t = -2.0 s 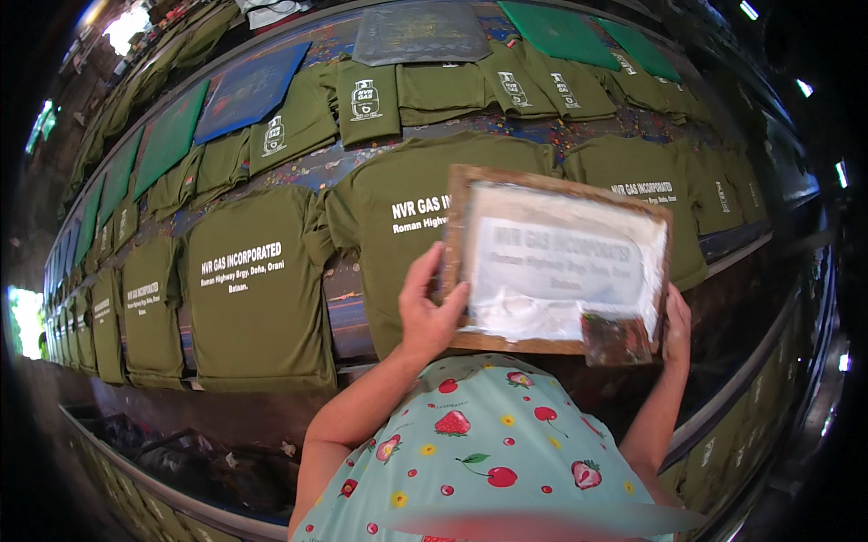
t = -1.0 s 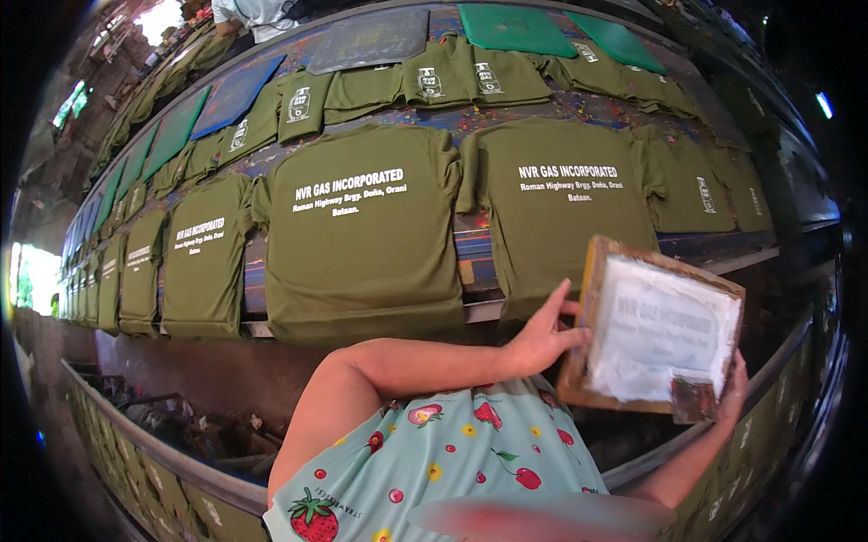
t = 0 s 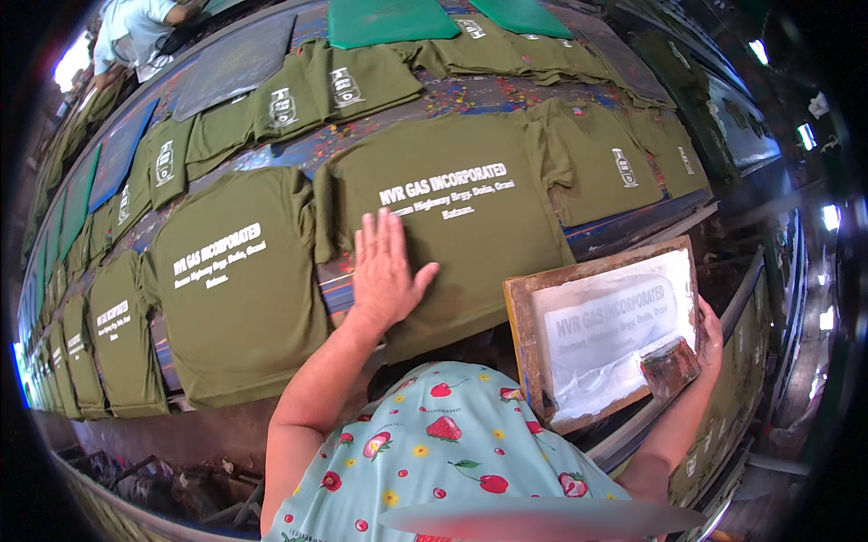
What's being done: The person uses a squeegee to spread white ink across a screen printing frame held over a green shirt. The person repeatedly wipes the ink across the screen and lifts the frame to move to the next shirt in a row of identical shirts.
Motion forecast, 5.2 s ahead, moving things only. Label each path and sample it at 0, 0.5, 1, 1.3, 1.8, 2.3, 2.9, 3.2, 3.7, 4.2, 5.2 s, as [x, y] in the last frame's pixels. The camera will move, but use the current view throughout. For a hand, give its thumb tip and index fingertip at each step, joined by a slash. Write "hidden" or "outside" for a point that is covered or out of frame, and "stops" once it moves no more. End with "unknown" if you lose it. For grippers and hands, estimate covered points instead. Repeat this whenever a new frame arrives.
wooden screen printing frame: [608, 332] [636, 298] [650, 302] [653, 294] [610, 235] [454, 201] stops
paint-stained squeegee: [670, 367] [693, 319] [697, 331] [700, 329] [672, 294] [536, 242] [531, 239] [531, 239] [529, 239] [528, 247] [524, 251]
left hand: [429, 265]/[394, 220] [488, 204]/[443, 169] [568, 241]/[560, 212] [608, 347]/[605, 318] [532, 276]/[509, 243] [365, 263]/[337, 239] [366, 265]/[340, 245] [367, 267]/[339, 247] [367, 268]/[340, 248] [359, 272]/[334, 252] [350, 273]/[326, 254]
right hand: [710, 315]/[694, 293] [719, 269]/[702, 255] [726, 285]/[709, 271] [723, 286]/[706, 271] [710, 245]/[692, 230] [586, 190]/[568, 176] [576, 195]/[559, 183] [575, 196]/[557, 185] [573, 198]/[558, 187] [566, 203]/[556, 190] [561, 206]/[552, 189]

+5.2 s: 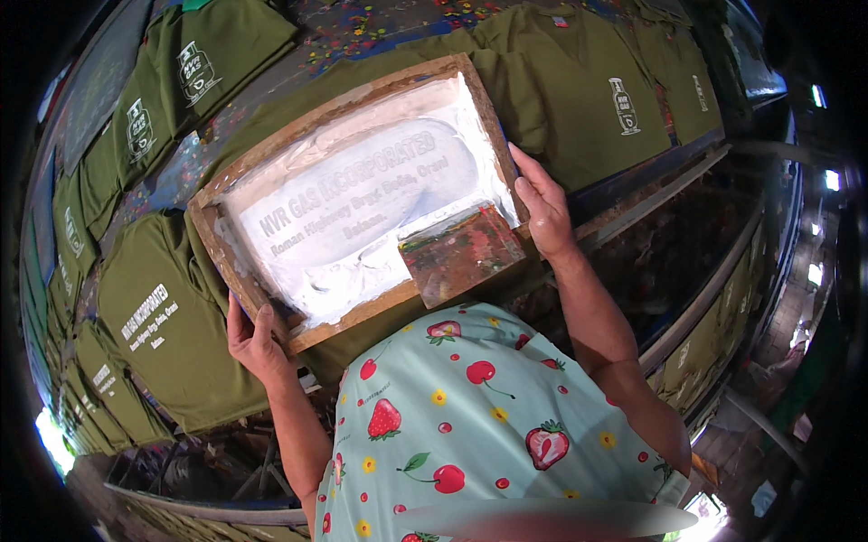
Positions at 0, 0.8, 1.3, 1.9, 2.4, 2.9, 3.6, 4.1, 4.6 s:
paint-stained squeegee: [461, 253] [460, 255] [466, 249] [467, 248] [453, 254] [349, 279] [272, 198] [337, 294] [359, 188]
left hand: [264, 307]/[237, 285] [265, 306]/[239, 285] [275, 301]/[246, 278] [278, 299]/[247, 277] [275, 298]/[244, 274] [269, 286]/[246, 271] [275, 287]/[254, 273] [270, 292]/[251, 277] [262, 294]/[243, 280]
right hand: [519, 179]/[508, 148] [519, 180]/[509, 150] [529, 173]/[520, 144] [529, 171]/[521, 141] [498, 257]/[475, 240] [388, 278]/[359, 269] [308, 188]/[271, 191] [370, 293]/[336, 293] [401, 182]/[357, 187]

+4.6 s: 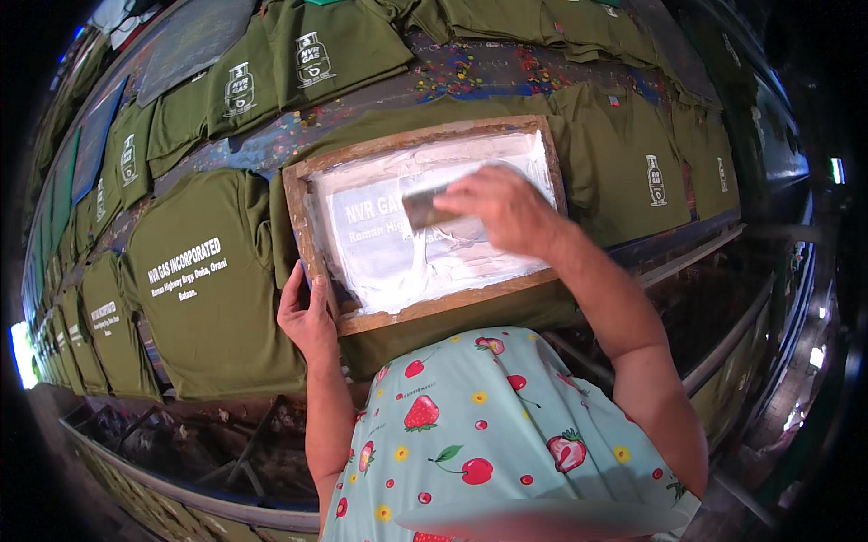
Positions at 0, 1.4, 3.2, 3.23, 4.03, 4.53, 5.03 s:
paint-stained squeegee: [445, 202] [455, 223] [483, 160] [484, 156] [417, 168] [402, 239] [518, 233]
right hand: [480, 206]/[444, 201] [494, 219]/[466, 215] [516, 177]/[490, 174] [517, 165]/[491, 162] [455, 169]/[427, 163] [411, 218]/[411, 222] [546, 239]/[531, 232]

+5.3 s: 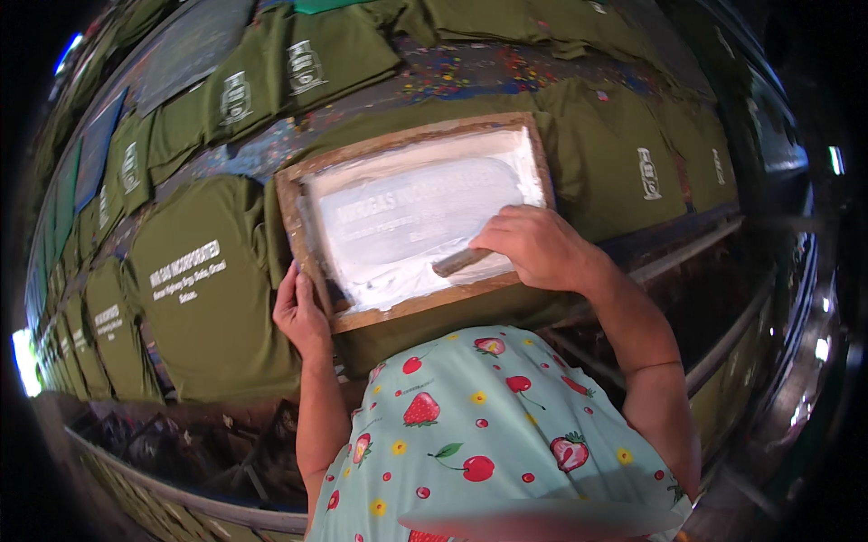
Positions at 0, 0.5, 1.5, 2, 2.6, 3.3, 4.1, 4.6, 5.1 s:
wooden screen printing frame: [419, 220] [422, 218] [415, 217] [421, 215] [417, 213] [638, 330] [668, 292] [680, 275] [695, 248]
paint-stained squeegee: [471, 255] [340, 207] [495, 252] [497, 271] [498, 276] [667, 397] [710, 324] [727, 305] [740, 275]
left hand: [300, 276]/[296, 262] [308, 273]/[305, 259] [313, 272]/[304, 267] [310, 277]/[298, 265] [309, 287]/[288, 271] [547, 352]/[544, 300] [613, 328]/[623, 309] [608, 244]/[609, 222] [627, 207]/[610, 170]
right hand: [503, 245]/[481, 242] [376, 195]/[356, 198] [518, 261]/[503, 252] [554, 211]/[556, 190] [568, 213]/[559, 193] [725, 352]/[715, 335] [745, 282]/[731, 268] [756, 259]/[746, 247] [762, 232]/[753, 222]

